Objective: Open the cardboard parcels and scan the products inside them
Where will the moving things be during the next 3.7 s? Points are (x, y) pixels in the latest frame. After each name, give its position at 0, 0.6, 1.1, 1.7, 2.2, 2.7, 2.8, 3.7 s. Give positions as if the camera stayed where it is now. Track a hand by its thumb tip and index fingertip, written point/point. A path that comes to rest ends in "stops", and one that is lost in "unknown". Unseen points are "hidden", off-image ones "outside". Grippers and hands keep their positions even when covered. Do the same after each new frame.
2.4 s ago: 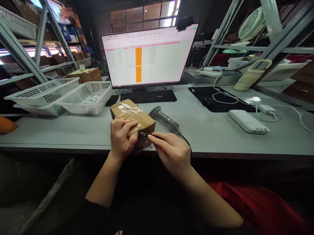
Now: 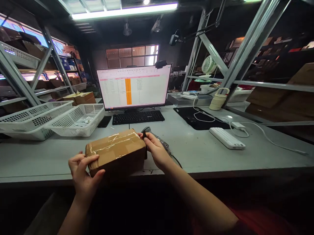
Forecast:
cardboard box with clear tape: (117, 153) (114, 151) (108, 152) (110, 153) (113, 154) (118, 155) stops
slim black craft knife: (146, 138) (99, 164) (101, 161) (106, 166) (164, 134) (166, 141) stops
left hand: (101, 164)/(95, 155) (106, 173)/(105, 161) (106, 177)/(103, 168) (108, 179)/(105, 169) (107, 175)/(105, 165) (112, 145)/(113, 133) (112, 145)/(115, 134) (98, 134)/(105, 132)
right hand: (142, 136)/(139, 137) (125, 155)/(116, 154) (102, 162)/(104, 162) (105, 163)/(108, 165) (149, 132)/(146, 136) (152, 128)/(150, 124) (134, 142)/(128, 138) (123, 169)/(121, 160)

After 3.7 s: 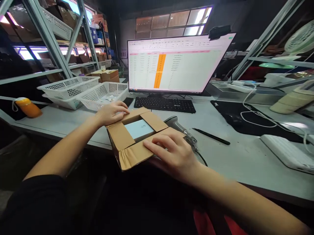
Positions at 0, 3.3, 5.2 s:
cardboard box with clear tape: (141, 136) hidden (82, 114)
grey barcode scanner: (181, 129) hidden (173, 121)

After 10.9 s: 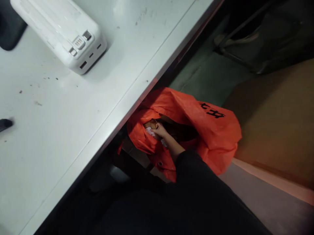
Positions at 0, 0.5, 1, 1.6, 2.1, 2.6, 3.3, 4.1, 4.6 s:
slim black craft knife: (5, 124) (5, 124) (5, 124) (5, 124) (5, 124) (5, 124) (5, 124) outside hidden
cardboard box with orange tape: (153, 127) (191, 132) hidden hidden outside outside outside outside hidden
right hand: (152, 129)/(155, 127) (197, 129)/(203, 92) unknown

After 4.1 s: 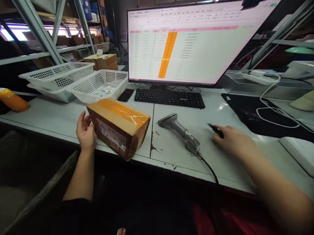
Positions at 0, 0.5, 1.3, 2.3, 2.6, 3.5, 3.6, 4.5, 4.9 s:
slim black craft knife: (218, 132) (152, 141) (139, 142) (144, 133) (158, 128) (148, 143) (152, 127) (157, 137) (171, 130)
cardboard box with orange tape: (119, 127) (120, 130) (118, 127) (121, 125) (124, 128) (126, 126) (125, 125) (137, 128) (130, 134)
left hand: (95, 124)/(83, 112) (134, 133)/(133, 119) (122, 141)/(125, 129) (134, 135)/(133, 128) (130, 133)/(130, 128) (129, 135)/(130, 130) (128, 137)/(130, 133) (122, 141)/(114, 120) (132, 150)/(130, 136)
right hand: (213, 133)/(212, 131) (158, 140)/(147, 136) (145, 144)/(134, 139) (153, 135)/(144, 129) (163, 127)/(154, 122) (150, 141)/(140, 135) (157, 132)/(149, 125) (156, 123)/(154, 123) (165, 131)/(161, 117)

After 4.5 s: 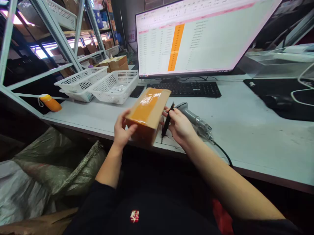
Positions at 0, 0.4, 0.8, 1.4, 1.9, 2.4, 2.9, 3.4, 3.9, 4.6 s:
slim black craft knife: (167, 121) (176, 109) (161, 135) (177, 118) (162, 135) (161, 126) (162, 133) (164, 127) (182, 130) (179, 108)
cardboard box with orange tape: (148, 114) (143, 117) (142, 116) (142, 117) (143, 116) (143, 117) (143, 117) (143, 117) (145, 115) (144, 121)
left hand: (137, 125)/(129, 109) (145, 129)/(143, 119) (143, 131)/(143, 119) (141, 130)/(142, 122) (144, 131)/(141, 121) (144, 130)/(141, 123) (145, 129)/(141, 123) (143, 130)/(143, 122) (157, 134)/(158, 126) (131, 138)/(125, 125)
right hand: (165, 109)/(164, 110) (172, 112)/(168, 100) (160, 135)/(152, 133) (180, 124)/(173, 121) (161, 134)/(153, 131) (168, 128)/(159, 126) (162, 131)/(154, 128) (173, 127)/(162, 124) (179, 123)/(174, 119) (174, 101)/(169, 98)

